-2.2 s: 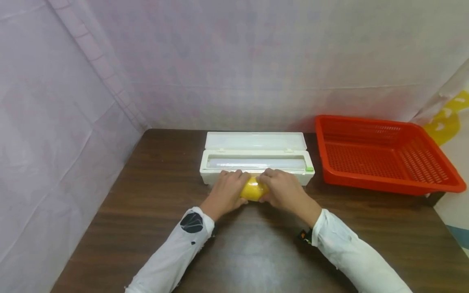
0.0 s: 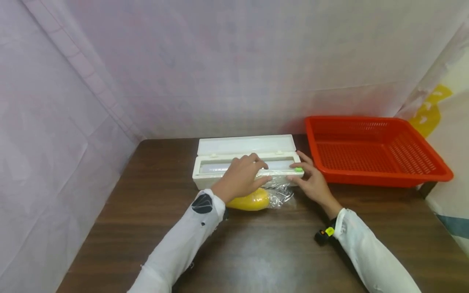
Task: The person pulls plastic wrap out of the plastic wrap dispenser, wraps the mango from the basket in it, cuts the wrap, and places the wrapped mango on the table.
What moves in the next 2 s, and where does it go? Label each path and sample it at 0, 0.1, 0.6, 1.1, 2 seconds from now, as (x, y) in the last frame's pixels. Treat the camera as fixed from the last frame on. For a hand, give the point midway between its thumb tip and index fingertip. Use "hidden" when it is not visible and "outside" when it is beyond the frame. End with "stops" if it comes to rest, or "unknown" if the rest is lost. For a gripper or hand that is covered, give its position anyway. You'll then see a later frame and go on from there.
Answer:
green slide cutter: (298, 169) (298, 169) (297, 170) (296, 172) (283, 170)

